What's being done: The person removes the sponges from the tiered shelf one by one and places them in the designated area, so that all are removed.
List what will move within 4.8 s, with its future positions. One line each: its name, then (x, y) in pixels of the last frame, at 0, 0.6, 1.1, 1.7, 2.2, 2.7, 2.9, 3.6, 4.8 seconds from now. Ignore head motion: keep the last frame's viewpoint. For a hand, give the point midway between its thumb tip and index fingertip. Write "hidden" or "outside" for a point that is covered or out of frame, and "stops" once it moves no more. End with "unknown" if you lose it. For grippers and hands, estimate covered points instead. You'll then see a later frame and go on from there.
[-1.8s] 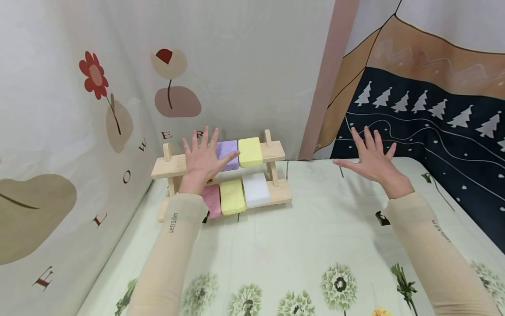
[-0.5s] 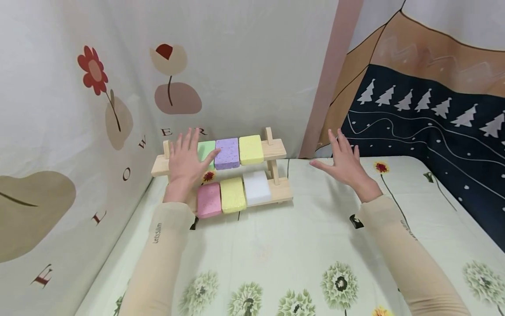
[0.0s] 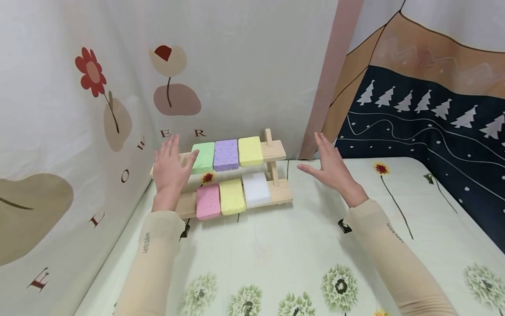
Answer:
left hand: (180, 142) (158, 151) (149, 157) (149, 162) stops
right hand: (301, 149) (287, 151) (276, 154) (264, 155) (253, 151) (249, 154) (248, 155) (248, 156) (258, 155)

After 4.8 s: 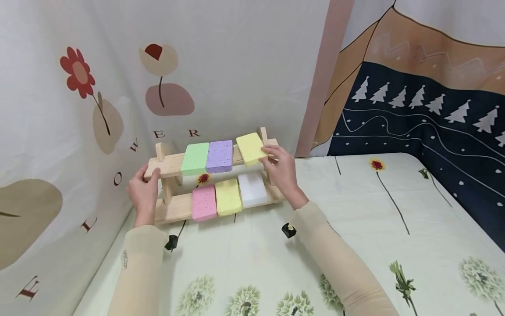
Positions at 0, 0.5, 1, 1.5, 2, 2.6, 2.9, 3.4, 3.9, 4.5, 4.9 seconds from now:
yellow sponge: (252, 148) (259, 144) (271, 141) (281, 141) (289, 144) (297, 148) (301, 151) (306, 160) (305, 171) stops
right hand: (253, 154) (262, 149) (273, 146) (283, 146) (290, 149) (299, 153) (304, 156) (308, 164) (307, 172) (308, 178) (309, 179)

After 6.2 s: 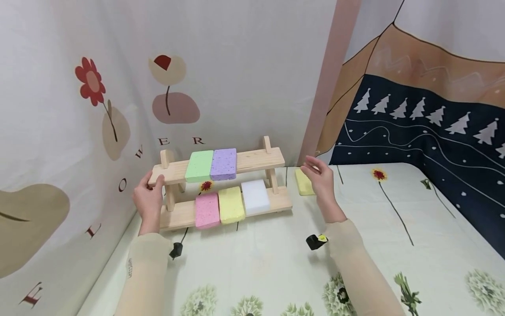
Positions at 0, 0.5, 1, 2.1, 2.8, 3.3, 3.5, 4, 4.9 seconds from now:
purple sponge: (224, 164) (224, 164) (224, 164) (224, 164) (232, 160) (246, 153) (254, 151) (268, 147) (289, 145)
right hand: (299, 162) (275, 158) (246, 163) (225, 167) (234, 166) (249, 161) (256, 158) (272, 153) (295, 151)

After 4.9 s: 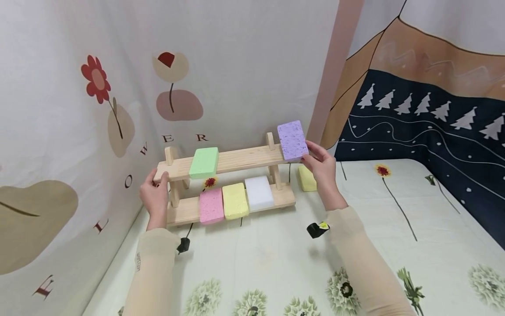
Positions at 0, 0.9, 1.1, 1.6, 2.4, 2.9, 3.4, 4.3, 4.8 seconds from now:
purple sponge: (293, 141) (314, 144) (317, 145) (326, 149) (329, 155) (330, 161) (331, 167) (330, 174) (329, 175)
right hand: (299, 148) (320, 152) (325, 153) (333, 156) (338, 163) (338, 168) (339, 173) (337, 180) (335, 181)

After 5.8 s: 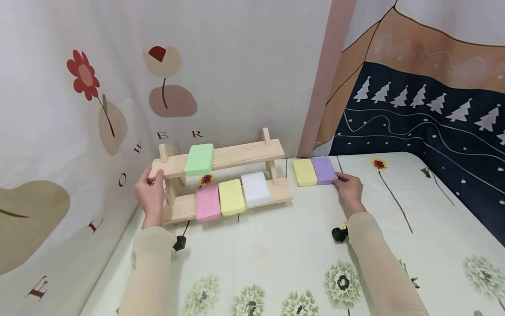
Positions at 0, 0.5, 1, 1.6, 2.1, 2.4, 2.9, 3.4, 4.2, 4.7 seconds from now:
right hand: (331, 176) (334, 175) (341, 165) (331, 161) (312, 159) (301, 158) (283, 159) (260, 163) (226, 165) (212, 163)

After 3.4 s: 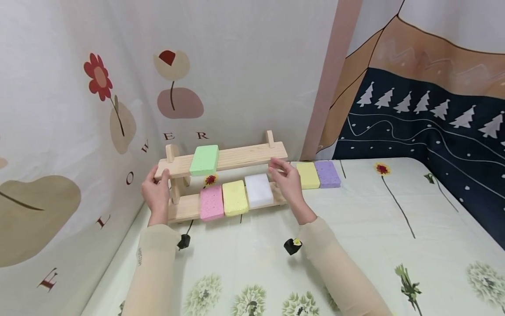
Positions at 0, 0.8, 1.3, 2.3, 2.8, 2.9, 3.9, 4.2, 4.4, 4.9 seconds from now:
green sponge: (204, 161) (204, 161) (204, 161) (204, 159) (224, 148) (230, 146) (300, 134) (316, 134) (324, 136) (338, 142)
right hand: (263, 164) (230, 166) (216, 163) (206, 161) (229, 151) (233, 149) (305, 139) (321, 140) (329, 142) (343, 148)

